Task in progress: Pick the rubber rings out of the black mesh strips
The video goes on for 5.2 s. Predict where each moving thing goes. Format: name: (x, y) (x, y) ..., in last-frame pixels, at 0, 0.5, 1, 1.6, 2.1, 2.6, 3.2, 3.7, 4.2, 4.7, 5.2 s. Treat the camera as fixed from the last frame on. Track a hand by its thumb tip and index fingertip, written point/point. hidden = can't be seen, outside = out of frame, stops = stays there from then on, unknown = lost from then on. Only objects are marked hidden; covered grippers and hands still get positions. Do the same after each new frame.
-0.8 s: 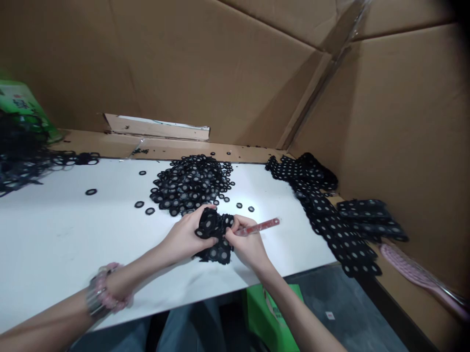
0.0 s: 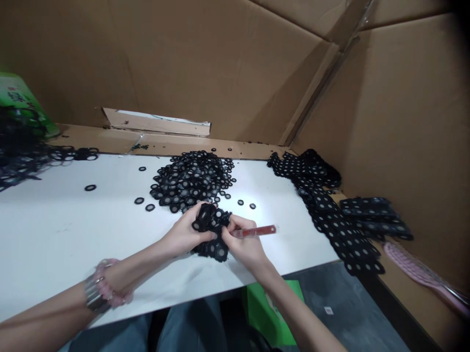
black mesh strip with rubber rings: (213, 233) (214, 232) (213, 230) (210, 230) (210, 230) (207, 231) (204, 229) (201, 244) (201, 248) (198, 254) (195, 265)
pink pen-shaped picking tool: (253, 232) (260, 226) (265, 231) (262, 230) (252, 231) (247, 232) (279, 231) (303, 246) (309, 252) (332, 275) (388, 281)
left hand: (216, 232)/(216, 210) (217, 234)/(217, 209) (217, 232)/(214, 206) (217, 232)/(213, 208) (215, 231)/(215, 215) (215, 232)/(213, 215) (194, 228)/(193, 186) (221, 236)/(229, 247) (224, 236)/(222, 253) unknown
right hand: (226, 228)/(235, 238) (228, 225)/(239, 233) (229, 225)/(241, 235) (226, 226)/(237, 237) (221, 230)/(231, 238) (219, 231)/(228, 240) (246, 214)/(255, 226) (276, 213)/(281, 230) (282, 215)/(287, 232) (305, 227)/(308, 247) (318, 196)/(324, 230)

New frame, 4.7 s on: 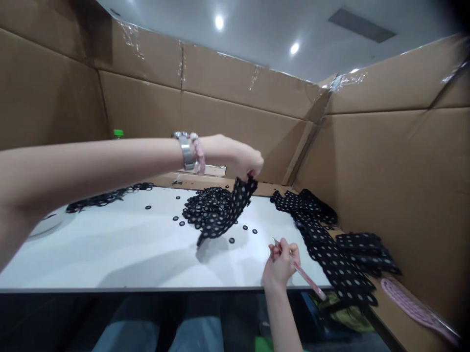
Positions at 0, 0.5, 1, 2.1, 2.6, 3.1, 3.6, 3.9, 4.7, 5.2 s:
black mesh strip with rubber rings: (215, 248) (214, 246) (203, 255) (198, 255) (201, 254) (198, 255) stops
pink pen-shaped picking tool: (302, 273) (299, 244) (193, 229) (198, 229) (200, 228) (192, 221) (182, 225) (200, 222) (199, 222) (202, 220)
right hand: (283, 238)/(287, 253) (272, 208)/(277, 225) (165, 229)/(175, 235) (174, 225)/(183, 233) (176, 225)/(184, 230) (170, 226)/(175, 229) (167, 227)/(171, 231) (181, 222)/(187, 225) (177, 226)/(182, 229) (180, 223)/(188, 226)

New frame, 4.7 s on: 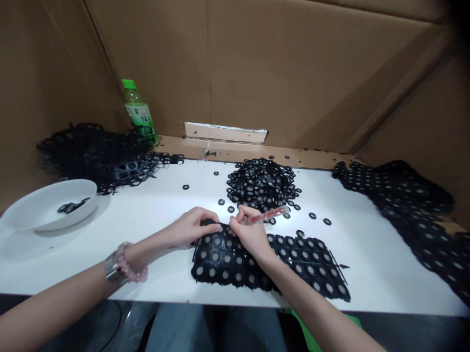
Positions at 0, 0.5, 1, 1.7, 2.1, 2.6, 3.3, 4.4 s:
black mesh strip with rubber rings: (270, 262) (271, 262) (267, 263) (265, 260) (264, 261) (262, 262) stops
pink pen-shaped picking tool: (264, 217) (268, 214) (272, 218) (277, 215) (286, 223) (282, 223) (294, 224) (307, 226)
left hand: (222, 227)/(219, 233) (222, 226)/(219, 232) (232, 231)/(225, 236) (233, 230)/(227, 239) (245, 234)/(240, 237) (242, 233)/(235, 237) (251, 231)/(243, 239) (258, 233)/(250, 229)
right hand: (232, 220)/(242, 226) (236, 216)/(248, 222) (244, 221)/(253, 226) (247, 217)/(259, 224) (254, 220)/(266, 229) (251, 224)/(262, 231) (260, 223)/(272, 231) (270, 218)/(284, 231)

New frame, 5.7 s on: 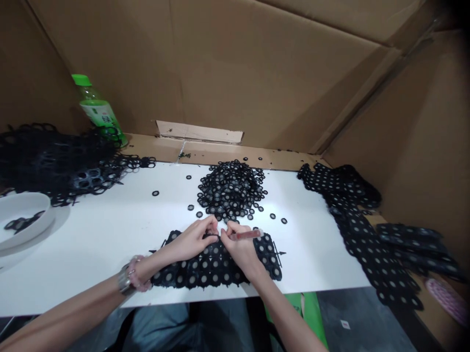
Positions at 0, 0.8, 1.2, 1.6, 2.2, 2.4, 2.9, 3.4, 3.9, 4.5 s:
pink pen-shaped picking tool: (245, 236) (262, 230) (270, 229) (270, 231) (263, 235) (283, 232) (280, 232) (285, 234) stops
left hand: (216, 236)/(215, 233) (229, 236)/(222, 245) (227, 236)/(224, 245) (236, 234)/(233, 242) (237, 236)/(234, 242) (235, 234)/(234, 242) (246, 237)/(240, 244) (247, 236)/(241, 245) (254, 238)/(249, 242) (253, 237)/(250, 243)
right hand: (224, 231)/(233, 240) (238, 230)/(246, 237) (243, 227)/(251, 234) (246, 230)/(253, 237) (245, 230)/(253, 239) (255, 225)/(264, 233) (256, 230)/(264, 237) (259, 228)/(268, 237) (264, 232)/(272, 240) (263, 233)/(271, 241)

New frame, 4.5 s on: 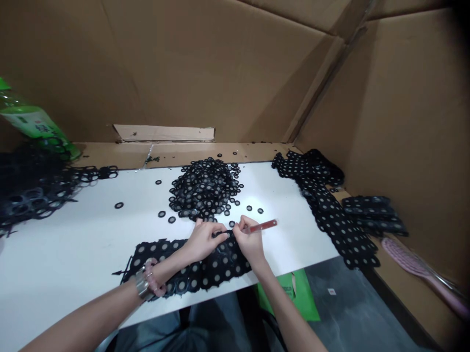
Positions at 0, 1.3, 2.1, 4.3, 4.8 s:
black mesh strip with rubber rings: (193, 269) (193, 267) (195, 267) (261, 291) (250, 276)
pink pen-shaped picking tool: (258, 227) (273, 231) (270, 230) (377, 325) (230, 243)
left hand: (228, 233)/(226, 239) (234, 235)/(232, 229) (234, 232)/(233, 226) (211, 262)/(198, 265) (191, 269)/(182, 271)
right hand: (237, 227)/(244, 234) (248, 225)/(255, 234) (246, 225)/(253, 235) (347, 275)/(344, 299) (199, 250)/(209, 257)

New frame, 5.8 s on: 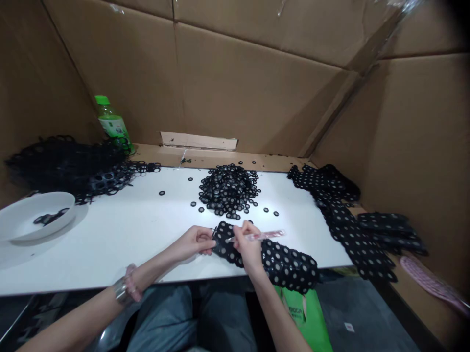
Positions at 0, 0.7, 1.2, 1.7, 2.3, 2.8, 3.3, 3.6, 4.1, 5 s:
black mesh strip with rubber rings: (267, 258) (276, 251) (258, 202) (224, 158) (278, 255) outside outside outside outside (222, 248)
pink pen-shaped picking tool: (263, 236) (291, 221) stops
left hand: (222, 244)/(212, 247) (245, 213)/(242, 215) (256, 145)/(259, 144) (227, 120)/(234, 120) (221, 167)/(222, 170) outside/(261, 351) outside outside outside (246, 197)/(225, 201)
right hand: (237, 225)/(244, 237) (296, 207)/(288, 206) (260, 166)/(252, 163) (232, 128)/(229, 123) (298, 219)/(304, 209) (275, 343)/(278, 321) outside outside outside (239, 189)/(245, 189)

